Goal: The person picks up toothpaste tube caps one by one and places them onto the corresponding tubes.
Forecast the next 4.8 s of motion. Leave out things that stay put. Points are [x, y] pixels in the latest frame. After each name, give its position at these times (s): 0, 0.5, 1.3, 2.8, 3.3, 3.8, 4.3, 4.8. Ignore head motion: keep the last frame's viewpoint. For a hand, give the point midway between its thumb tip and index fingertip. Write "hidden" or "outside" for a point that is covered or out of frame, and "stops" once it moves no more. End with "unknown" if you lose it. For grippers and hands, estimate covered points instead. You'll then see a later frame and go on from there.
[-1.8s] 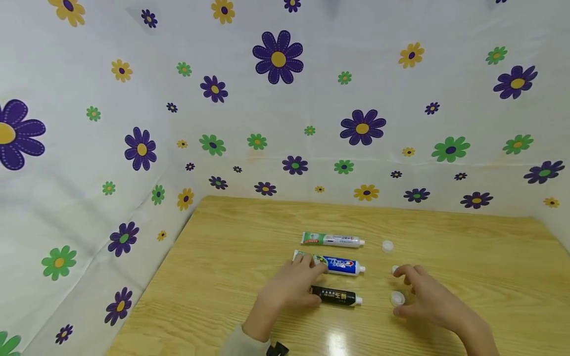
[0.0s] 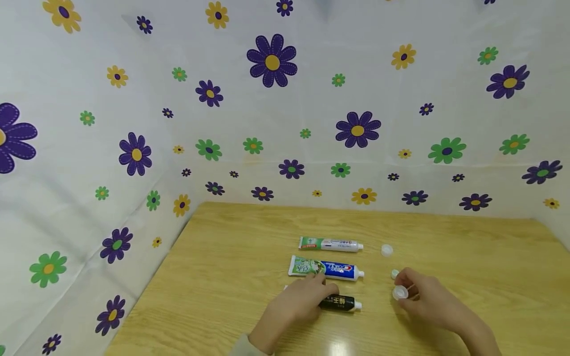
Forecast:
black toothpaste tube: [325, 300] [328, 296] [311, 259] [326, 264] stops
large white toothpaste cap: [400, 293] [397, 287] [386, 267] [376, 264] [375, 265] stops
left hand: [316, 294] [322, 289] [306, 254] [319, 258] stops
right hand: [378, 288] [375, 280] [366, 263] [356, 262] stops

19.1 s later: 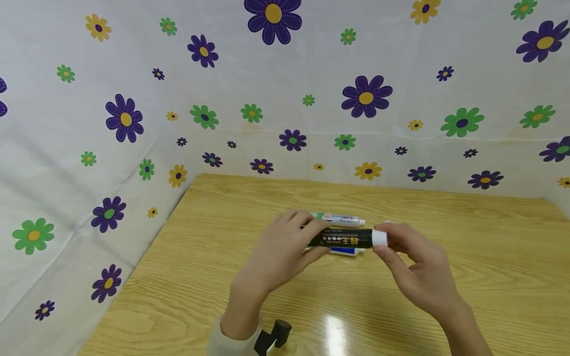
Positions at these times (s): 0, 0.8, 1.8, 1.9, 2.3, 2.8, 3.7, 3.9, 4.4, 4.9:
black toothpaste tube: [330, 237] [333, 236] [337, 243] [338, 245] [337, 252] [337, 270] stops
large white toothpaste cap: [380, 238] [388, 238] [386, 247] [386, 251] [384, 258] [379, 273] [375, 279] [375, 279] [374, 278] [372, 275]
left hand: [318, 235] [296, 233] [307, 238] [307, 239] [308, 247] [306, 267] [304, 270] [303, 268] [302, 267] [303, 262]
right hand: [359, 237] [363, 236] [366, 242] [365, 245] [363, 254] [360, 267] [355, 275] [354, 274] [359, 265] [379, 248]

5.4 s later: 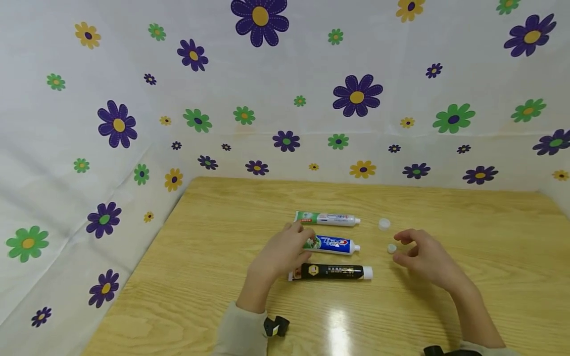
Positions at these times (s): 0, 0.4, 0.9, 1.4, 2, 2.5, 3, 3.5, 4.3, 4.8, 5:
blue and green toothpaste tube: [323, 244] [323, 245] [321, 245] [321, 245] [321, 245] [321, 244] [321, 243] [325, 243] [323, 243] [322, 230] [323, 223]
small white toothpaste cap: [391, 248] [391, 248] [391, 248] [391, 248] [391, 249] [392, 250] [392, 250] [398, 243] [399, 237] [394, 236] [394, 233]
left hand: [304, 242] [309, 240] [305, 239] [305, 239] [306, 240] [307, 241] [307, 242] [313, 240] [312, 239] [314, 228] [315, 223]
right hand: [377, 243] [375, 244] [373, 244] [373, 246] [372, 247] [373, 249] [374, 249] [379, 243] [378, 233] [376, 231] [378, 227]

